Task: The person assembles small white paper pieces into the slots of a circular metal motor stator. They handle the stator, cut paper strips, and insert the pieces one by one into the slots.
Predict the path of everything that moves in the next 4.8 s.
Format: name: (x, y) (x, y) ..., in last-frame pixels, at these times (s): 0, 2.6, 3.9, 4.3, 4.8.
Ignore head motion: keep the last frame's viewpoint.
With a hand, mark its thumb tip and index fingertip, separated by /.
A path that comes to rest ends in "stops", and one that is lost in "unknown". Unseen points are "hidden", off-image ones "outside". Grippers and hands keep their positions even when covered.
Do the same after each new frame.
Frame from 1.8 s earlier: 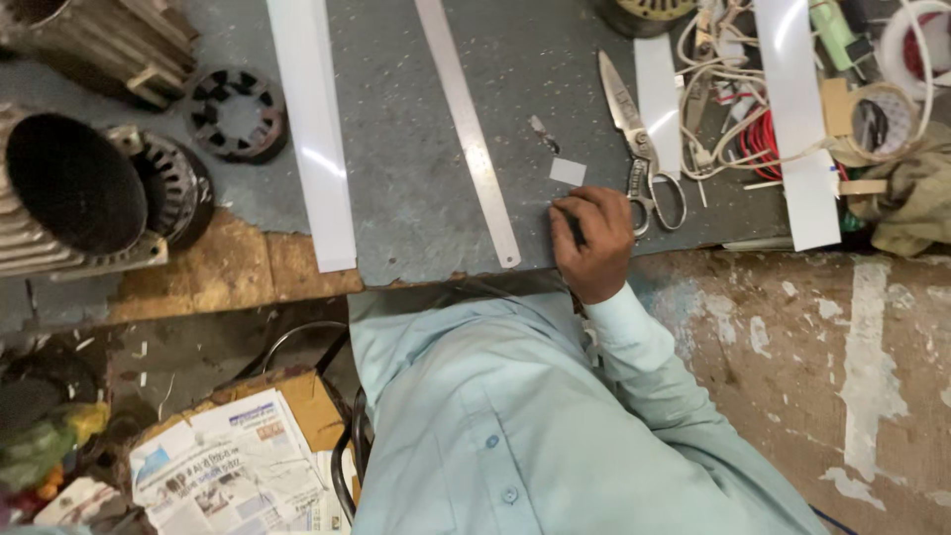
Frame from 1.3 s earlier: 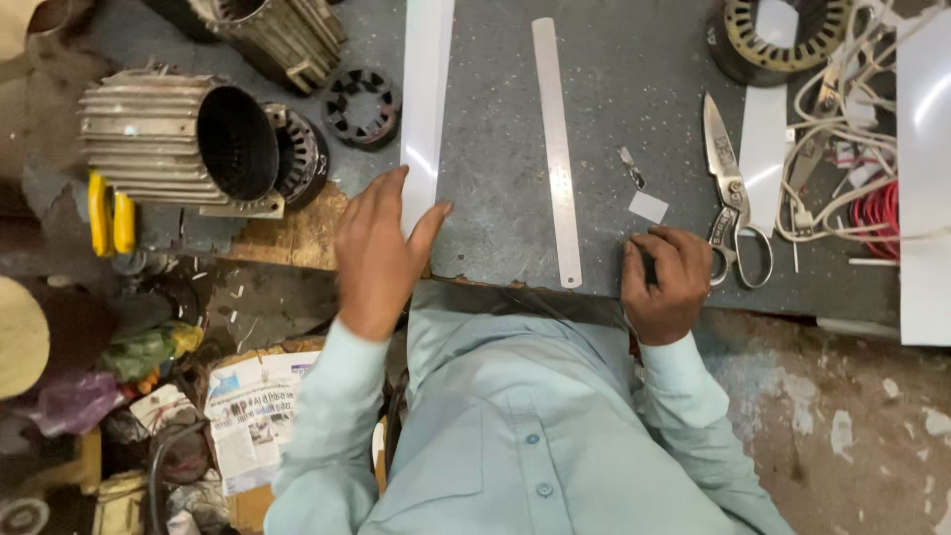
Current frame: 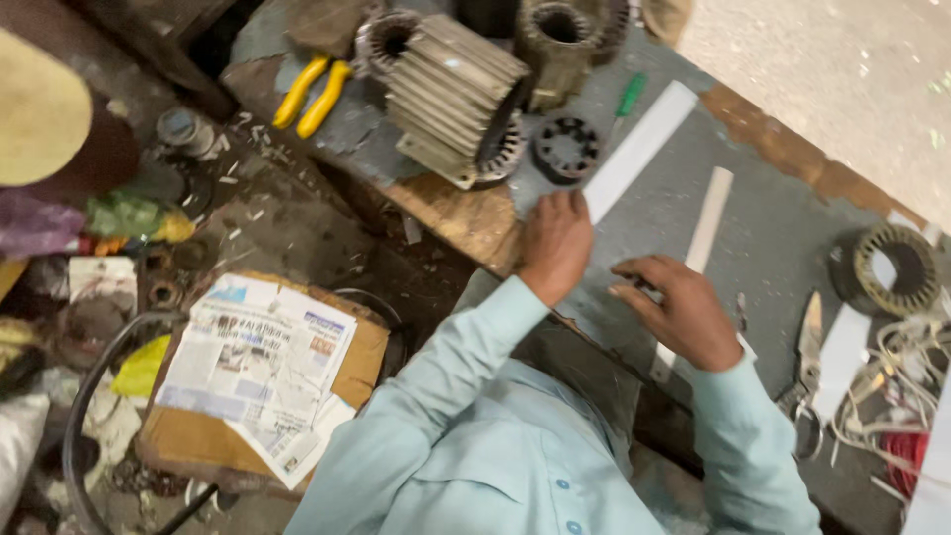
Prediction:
stack of long white paper strips: (635, 156) (619, 189) (619, 189) (621, 182) (625, 190)
yellow-handled pliers: (316, 89) (316, 89) (490, 206) (485, 215) (485, 215)
left hand: (577, 222)/(574, 196) (359, 55)/(333, 26) (497, 238)/(478, 203) (542, 259)/(529, 219) (542, 254)/(540, 223)
right hand: (616, 293)/(619, 272) (664, 322)/(674, 302) (588, 319)/(593, 312) stops

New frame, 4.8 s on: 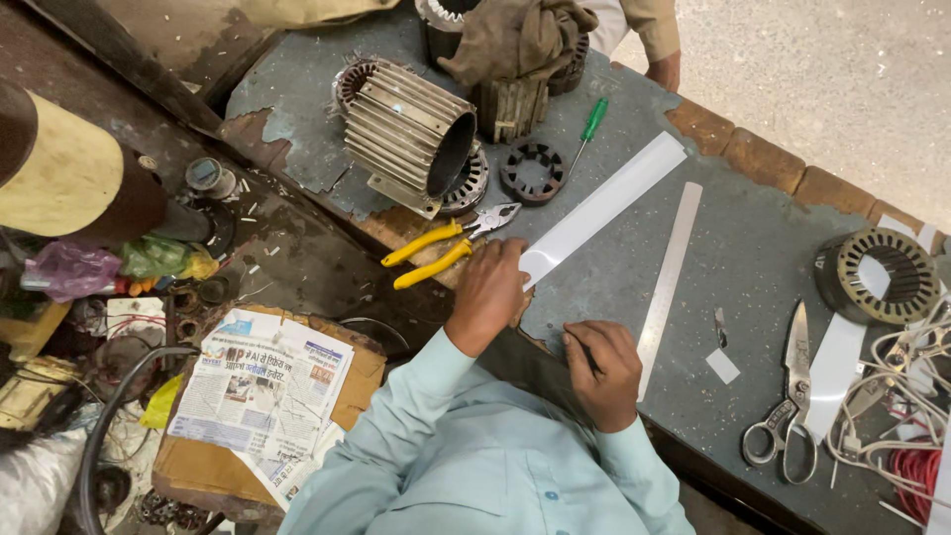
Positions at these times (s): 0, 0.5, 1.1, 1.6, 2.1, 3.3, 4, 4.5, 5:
stack of long white paper strips: (599, 210) (638, 245) (303, 128) (300, 132) (303, 115) stops
finned silver motor housing: (410, 134) (410, 134) (410, 134) (410, 134) (421, 127) (570, 264) stops
thick dark slotted stator: (464, 177) (464, 177) (464, 177) (464, 177) (464, 177) (455, 163) (281, 115) (287, 122) (287, 122)
left hand: (525, 276)/(521, 245) (535, 270)/(543, 255) (284, 201)/(281, 190) (307, 191)/(233, 176) (460, 163)/(374, 95) (439, 212)/(448, 182) (302, 148)/(295, 124) (427, 132)/(397, 40) (414, 128)/(385, 40)
right hand: (569, 335)/(571, 327) (573, 333)/(574, 325) (588, 324)/(590, 317) (581, 327)/(583, 321) (575, 325)/(577, 318) (610, 324)/(620, 312) (607, 324)/(616, 313) (608, 330)/(626, 316) (593, 328)/(605, 315)

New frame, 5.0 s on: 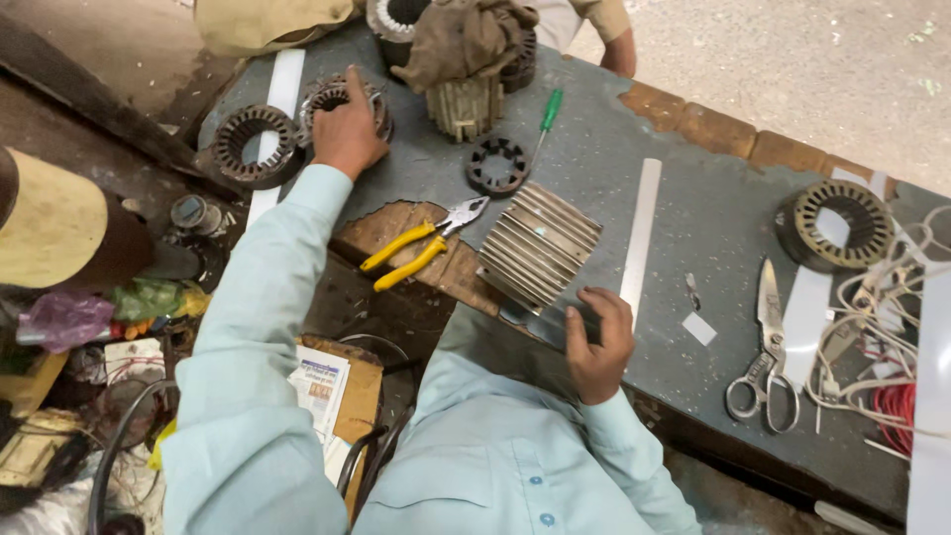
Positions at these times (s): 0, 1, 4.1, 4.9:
yellow-handled pliers: (426, 239) (426, 239) (428, 228) (371, 134)
small stator in silver frame: (339, 107) (533, 77) hidden (587, 118)
rusty slotted stator ring: hidden (559, 94) hidden (589, 135)
thin dark slotted stator ring: hidden (578, 102) hidden (594, 153)
left hand: (383, 140)/(345, 60) (581, 88)/(571, 17) (435, 194)/(420, 170) (383, 150)/(357, 129)

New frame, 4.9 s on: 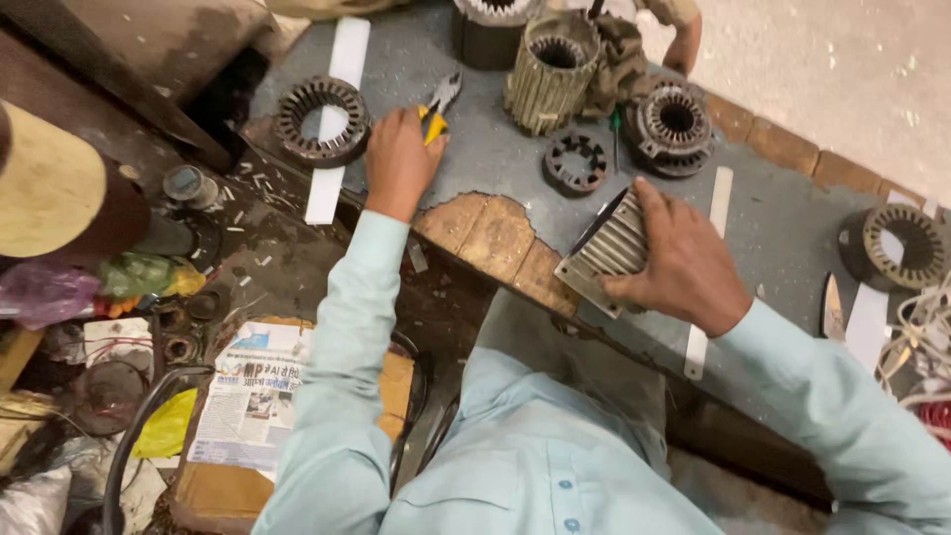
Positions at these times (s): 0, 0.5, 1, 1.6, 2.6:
finned silver motor housing: (621, 248) (504, 181) (451, 158) stops
small stator in silver frame: (675, 116) (675, 116) (675, 116) (675, 116) (536, 27)
left hand: (440, 137)/(415, 112) (386, 232)/(366, 203) (406, 284)/(394, 264) (602, 211)/(612, 185) (546, 76)/(544, 27)
right hand: (605, 286)/(645, 174) (495, 226)/(510, 111) (594, 245)/(607, 217) (570, 327)/(581, 314) (564, 317)/(575, 308)

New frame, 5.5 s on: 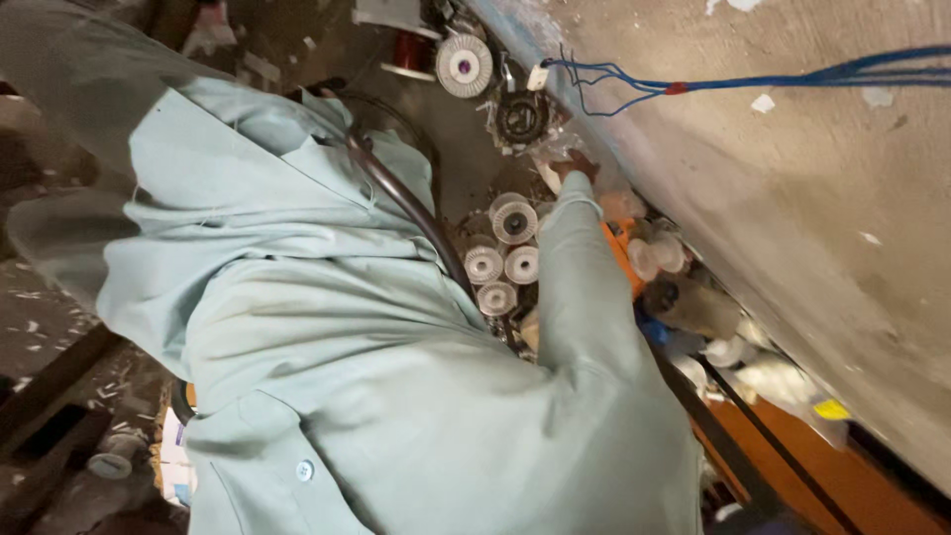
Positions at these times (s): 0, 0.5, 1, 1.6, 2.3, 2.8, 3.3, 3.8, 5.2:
clear plastic bag with red label: (559, 158) (563, 166) (542, 179) (448, 98) outside outside outside outside hidden
right hand: (557, 150)/(560, 153) (569, 165)/(569, 170) (558, 177)/(559, 183) (471, 87)/(475, 92) unknown

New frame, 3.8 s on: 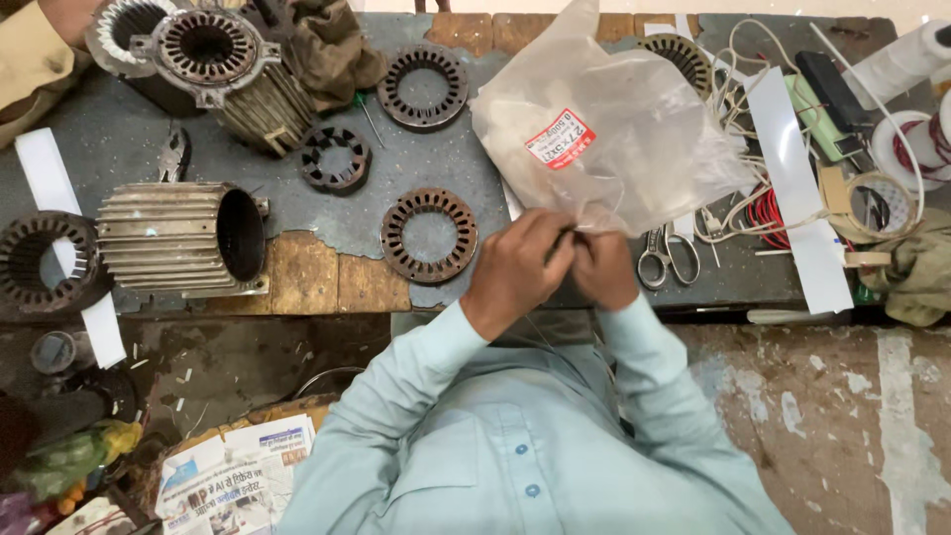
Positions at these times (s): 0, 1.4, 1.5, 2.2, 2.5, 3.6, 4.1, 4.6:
clear plastic bag with red label: (602, 131) (621, 122) (618, 120) (613, 117) (643, 117) (619, 137) (619, 144) (619, 113)
small orange packet: hidden (595, 186) (591, 190) (614, 214) (623, 209) (673, 367) hidden hidden
left hand: (563, 237)/(563, 223) (593, 243)/(592, 226) (596, 242)/(594, 224) (585, 209)/(582, 188) (568, 214)/(566, 195) (532, 207)/(529, 191) (533, 212)/(531, 192) (617, 246)/(619, 220)
right hand: (569, 239)/(562, 215) (593, 185)/(589, 156) (595, 199)/(589, 165) (651, 232)/(616, 211) (632, 241)/(632, 197) (701, 368)/(693, 353) (660, 392)/(646, 367) (588, 195)/(572, 152)

